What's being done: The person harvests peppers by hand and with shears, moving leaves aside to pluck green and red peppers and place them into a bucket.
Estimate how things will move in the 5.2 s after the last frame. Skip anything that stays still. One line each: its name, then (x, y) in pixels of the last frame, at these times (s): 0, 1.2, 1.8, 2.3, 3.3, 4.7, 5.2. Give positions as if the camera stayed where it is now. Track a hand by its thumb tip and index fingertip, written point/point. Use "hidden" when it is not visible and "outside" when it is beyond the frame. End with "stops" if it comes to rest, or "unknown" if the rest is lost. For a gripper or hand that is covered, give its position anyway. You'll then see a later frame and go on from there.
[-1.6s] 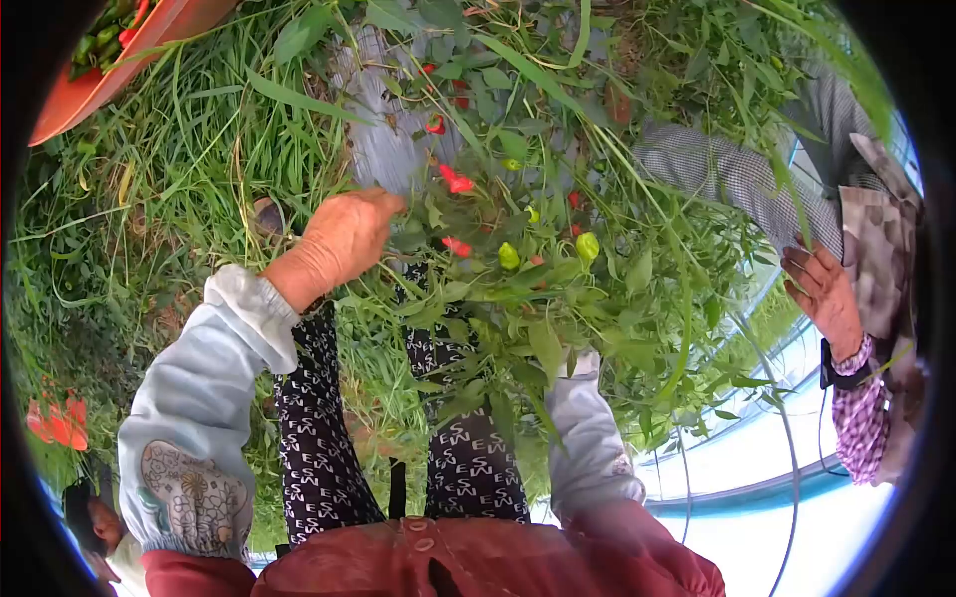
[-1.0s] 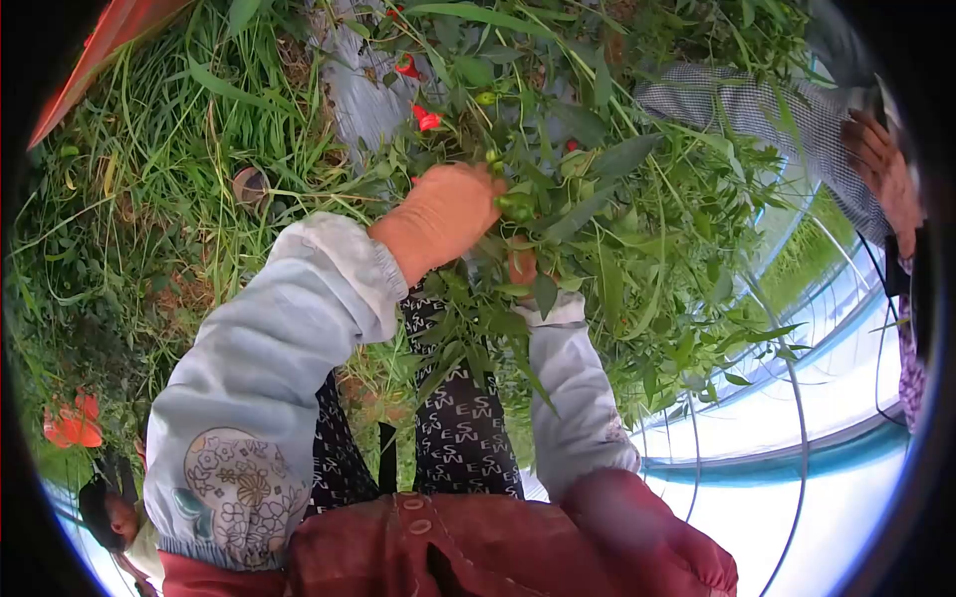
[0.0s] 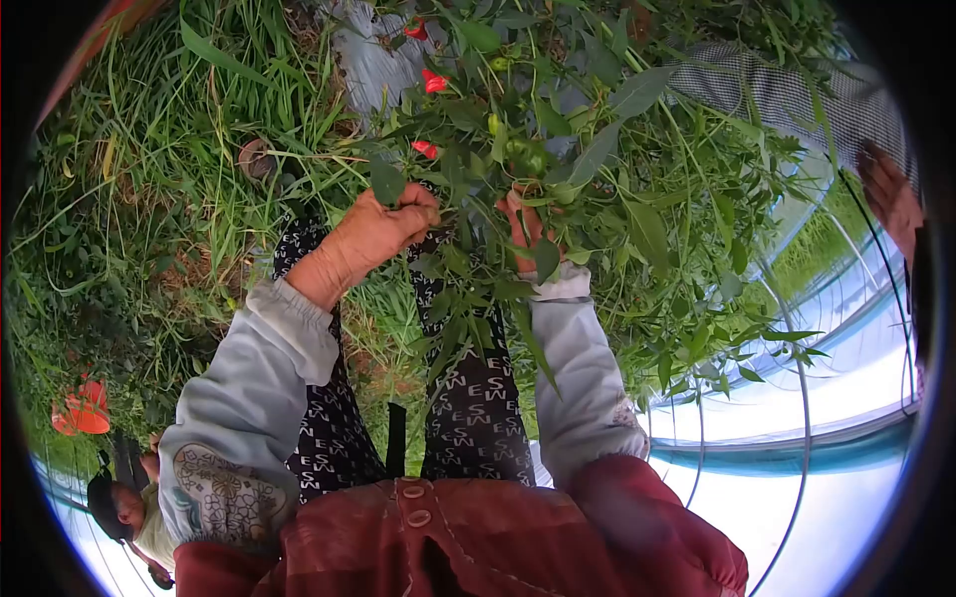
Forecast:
leafy pepper plant: (505, 187) (491, 166) (495, 182) (492, 177) (497, 176) (487, 179) (487, 200)
left hand: (432, 215)/(437, 216) (411, 170)/(424, 132) (436, 273)/(453, 255) (425, 344)/(420, 330) (463, 206)/(460, 192) (422, 218)/(423, 196) (490, 296)/(481, 283)
right hand: (546, 227)/(535, 186) (524, 179)/(511, 163) (549, 194)/(533, 161) (526, 192)/(526, 163) (487, 199)/(489, 164) (505, 193)/(493, 161) (505, 175)/(497, 171)

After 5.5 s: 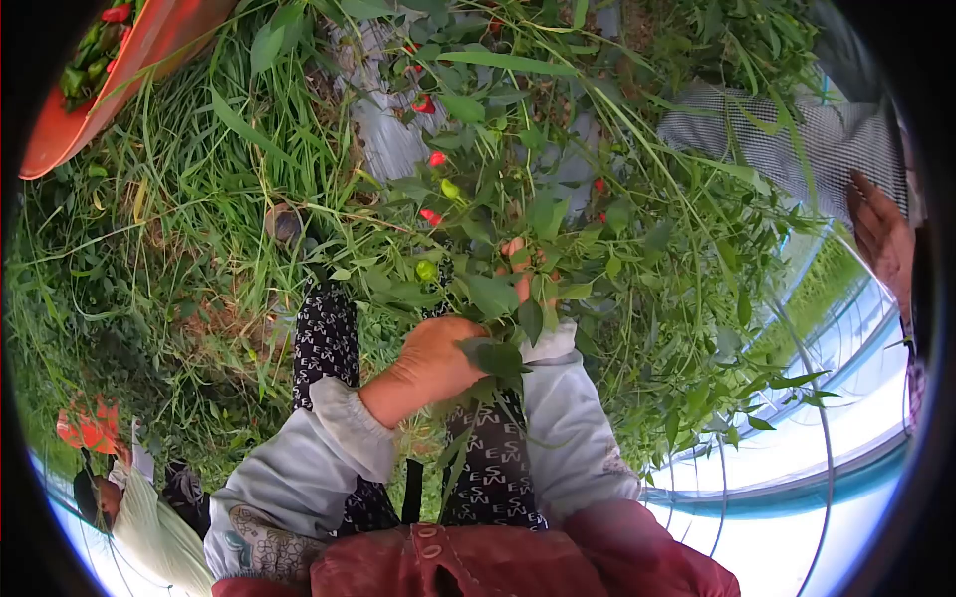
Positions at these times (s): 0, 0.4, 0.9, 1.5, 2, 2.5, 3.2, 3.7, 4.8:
leafy pepper plant: (493, 269) (497, 274) (501, 270) (527, 272) (519, 265) (500, 250) (501, 251) (506, 248) (468, 235)
left hand: (494, 363)/(480, 349) (489, 359)/(472, 354) (451, 306)/(451, 298) (450, 242)/(439, 234) (449, 255)/(443, 239) (480, 264)/(465, 253) (410, 192)/(396, 183) (420, 193)/(417, 192) (369, 191)/(363, 167)
right hand: (513, 249)/(513, 239) (524, 260)/(503, 243) (529, 242)/(515, 239) (546, 240)/(532, 250) (515, 245)/(509, 248) (500, 242)/(490, 241) (495, 245)/(488, 238) (493, 254)/(488, 244) (486, 241)/(484, 221)

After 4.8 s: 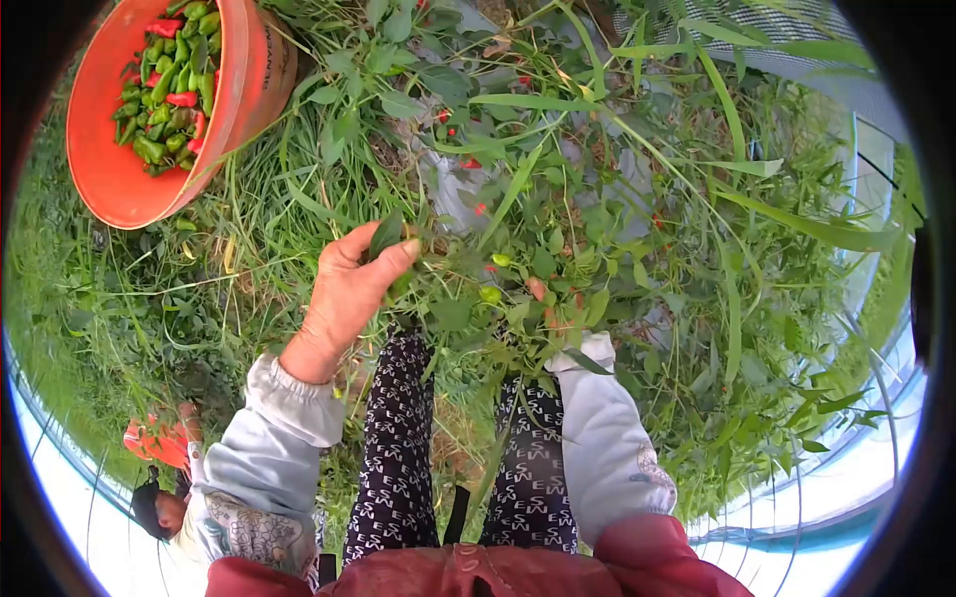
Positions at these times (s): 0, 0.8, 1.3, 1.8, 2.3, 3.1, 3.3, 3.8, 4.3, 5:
leafy pepper plant: (515, 284) (552, 293) (560, 297) (560, 302) (559, 300) (550, 299) (539, 298) (551, 292) (564, 305) (573, 281)
left hand: (414, 254)/(410, 234) (493, 257)/(492, 247) (516, 233)/(504, 201) (494, 229)/(490, 220) (494, 252)/(496, 231) (479, 270)/(488, 252) (516, 205)/(515, 195) (521, 204)/(518, 202) (584, 266)/(586, 252) (591, 269)/(588, 242)
right hand: (540, 288)/(541, 268) (555, 292)/(561, 271) (576, 289)/(564, 283) (559, 293)/(546, 292) (557, 287)/(555, 279) (562, 290)/(549, 284) (550, 293)/(536, 288) (552, 287)/(546, 284) (591, 285)/(577, 280) (603, 184)/(603, 187)

